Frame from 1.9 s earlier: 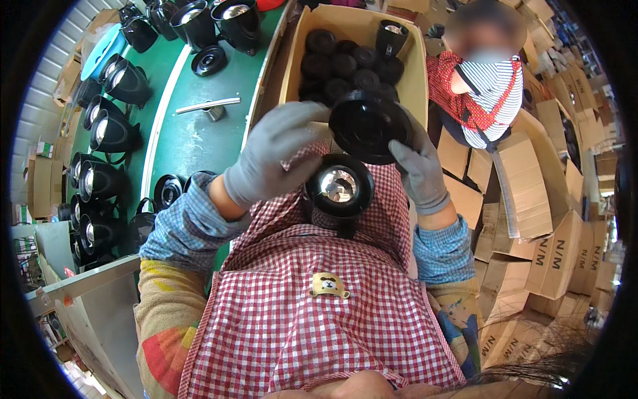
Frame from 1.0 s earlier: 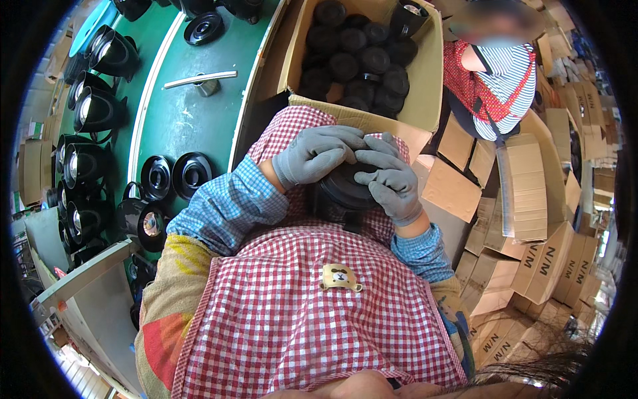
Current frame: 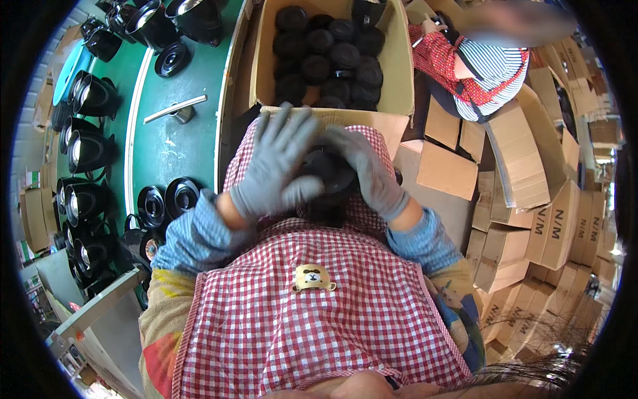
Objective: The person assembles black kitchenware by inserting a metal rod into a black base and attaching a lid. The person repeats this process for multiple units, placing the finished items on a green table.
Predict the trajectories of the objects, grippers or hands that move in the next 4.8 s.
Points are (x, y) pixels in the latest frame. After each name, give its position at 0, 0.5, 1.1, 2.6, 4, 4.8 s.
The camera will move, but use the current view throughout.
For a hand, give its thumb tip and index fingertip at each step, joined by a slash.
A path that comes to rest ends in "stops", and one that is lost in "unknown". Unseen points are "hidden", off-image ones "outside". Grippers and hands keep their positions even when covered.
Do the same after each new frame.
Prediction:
metal T-handle wrench: (178, 111) (178, 111) (178, 111) (178, 111) (178, 111) (302, 141)
left hand: (325, 199)/(320, 125) (306, 173)/(315, 152) (308, 184)/(308, 152) (334, 163)/(349, 151) (353, 149)/(345, 140) (274, 147)/(274, 133)
right hand: (355, 158)/(330, 133) (343, 153)/(329, 135) (343, 157)/(327, 137) (332, 185)/(315, 160) (295, 218)/(266, 189) (341, 147)/(328, 99)

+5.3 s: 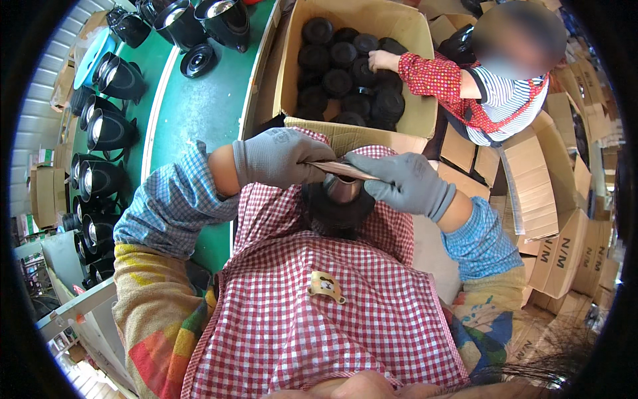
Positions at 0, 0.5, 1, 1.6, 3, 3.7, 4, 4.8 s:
black thermos jug: (335, 217) (335, 217) (335, 217) (335, 217) (335, 217) (335, 217) (335, 217) (315, 202)
round black base cap: (339, 200) (339, 200) (339, 200) (339, 200) (339, 200) (339, 200) (339, 200) (318, 193)
metal T-handle wrench: (341, 177) (340, 168) (345, 165) (342, 146) (330, 162) (338, 150) (338, 154) (397, 152)
left hand: (322, 178)/(328, 166) (328, 154)/(323, 161) (337, 103)/(343, 91) (392, 224)/(396, 207) (326, 176)/(314, 176) (309, 169)/(316, 162) (319, 158)/(331, 149) (344, 163)/(347, 155)
right hand: (366, 186)/(351, 156) (352, 188)/(336, 150) (347, 160)/(320, 112) (332, 129)/(320, 137) (335, 175)/(334, 152) (351, 167)/(322, 138) (344, 170)/(337, 144) (403, 177)/(408, 152)

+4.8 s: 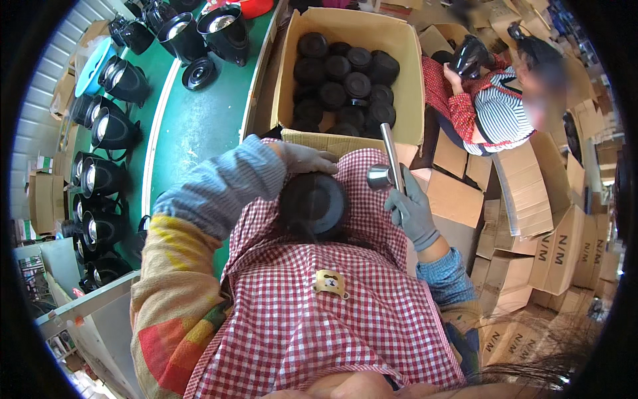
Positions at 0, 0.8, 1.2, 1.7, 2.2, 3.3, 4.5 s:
black thermos jug: (311, 211) (185, 177) (101, 58) (138, 38) stops
metal T-handle wrench: (388, 168) (262, 104) (209, 117) (215, 126) stops
black thermos jug: (137, 37) (137, 37) (137, 37) (137, 37) (117, 78) (310, 209) (327, 247)
round black base cap: (203, 213) (203, 213) (203, 213) (203, 213) (203, 213) (203, 213) (342, 190)
left hand: (338, 176)/(342, 167) (176, 205)/(175, 190) (110, 84)/(106, 83) (151, 47)/(145, 47) (135, 67)/(127, 59) (330, 243)/(331, 228) (329, 197)/(338, 159)
right hand: (394, 190)/(399, 166) (290, 122)/(286, 95) (223, 130)/(233, 107) (246, 111)/(242, 94) (245, 110)/(242, 93) (344, 189)/(330, 166) (375, 183)/(343, 164)

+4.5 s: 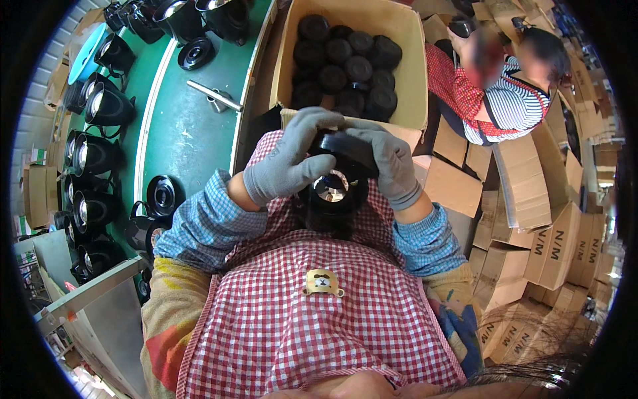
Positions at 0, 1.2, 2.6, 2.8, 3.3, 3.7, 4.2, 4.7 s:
round black base cap: (345, 153) (329, 187) (341, 188) (328, 186) (344, 170) (337, 178) (327, 189) (333, 186)
left hand: (332, 157)/(342, 119) (314, 177)/(324, 179) (335, 209)/(335, 152) (321, 165)/(322, 147) (363, 155)/(360, 147) (362, 165)/(364, 158) (355, 169)/(356, 164) (254, 100)/(259, 77)
right hand: (381, 142)/(346, 127) (347, 186)/(341, 188) (347, 189)/(349, 155) (337, 227)/(321, 168) (311, 237)/(281, 197) (306, 231)/(280, 206) (335, 200)/(316, 182) (359, 177)/(355, 137)

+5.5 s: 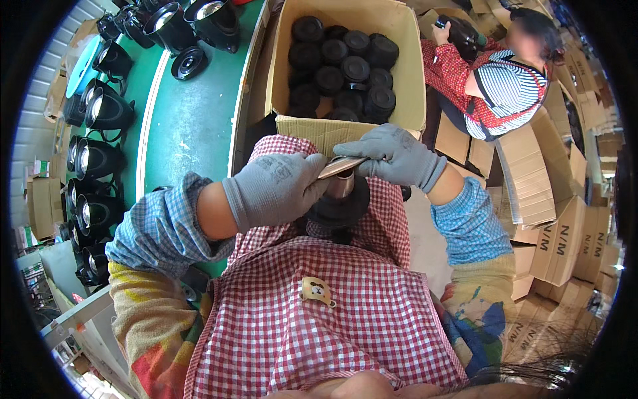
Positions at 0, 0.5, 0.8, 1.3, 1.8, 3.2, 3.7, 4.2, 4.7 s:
metal T-handle wrench: (340, 174) (342, 188) (342, 193) (323, 178) (315, 161) (332, 183) (340, 170) (325, 182) (369, 138)
left hand: (318, 186)/(317, 172) (325, 210)/(322, 191) (329, 217)/(322, 198) (315, 157)/(310, 160) (360, 238)/(377, 218) (307, 195)/(316, 161) (340, 194)/(322, 180) (306, 192)/(329, 174) (276, 110)/(289, 105)
right hand: (356, 170)/(336, 150) (359, 181)/(336, 170) (360, 195)/(340, 183) (352, 200)/(318, 151) (380, 152)/(319, 134) (345, 186)/(337, 162) (341, 184)/(332, 162) (325, 196)/(339, 178) (382, 167)/(377, 157)

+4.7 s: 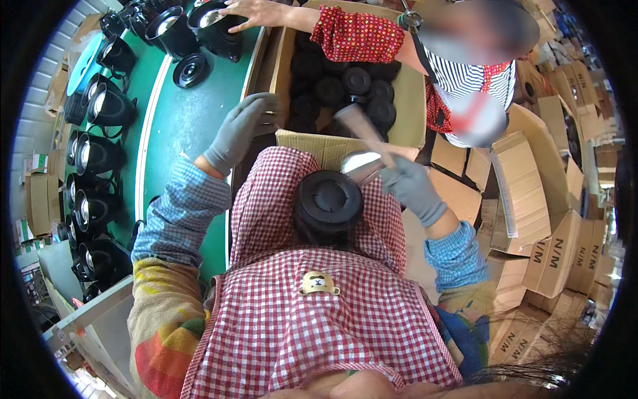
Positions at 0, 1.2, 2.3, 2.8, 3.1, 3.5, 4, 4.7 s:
metal T-handle wrench: (367, 148) (244, 256) (206, 124) stops
black thermos jug: (327, 214) (293, 208) (139, 54) (147, 46) stops
black thermos jug: (117, 56) (117, 56) (117, 56) (117, 56) (114, 53) (115, 54) outside (351, 85)
left hand: (278, 118)/(290, 113) (297, 170)/(292, 180) (151, 64)/(147, 64) (118, 56)/(114, 47) (115, 60)/(111, 47) (111, 52)/(110, 50) (106, 31)/(108, 22) (165, 64)/(171, 51)
right hand: (378, 175)/(374, 166) (289, 254)/(273, 217) (229, 96)/(230, 76) (233, 105)/(232, 84) (231, 108)/(230, 86) (230, 109)/(230, 87) (225, 99)/(231, 79) (363, 93)/(362, 77)

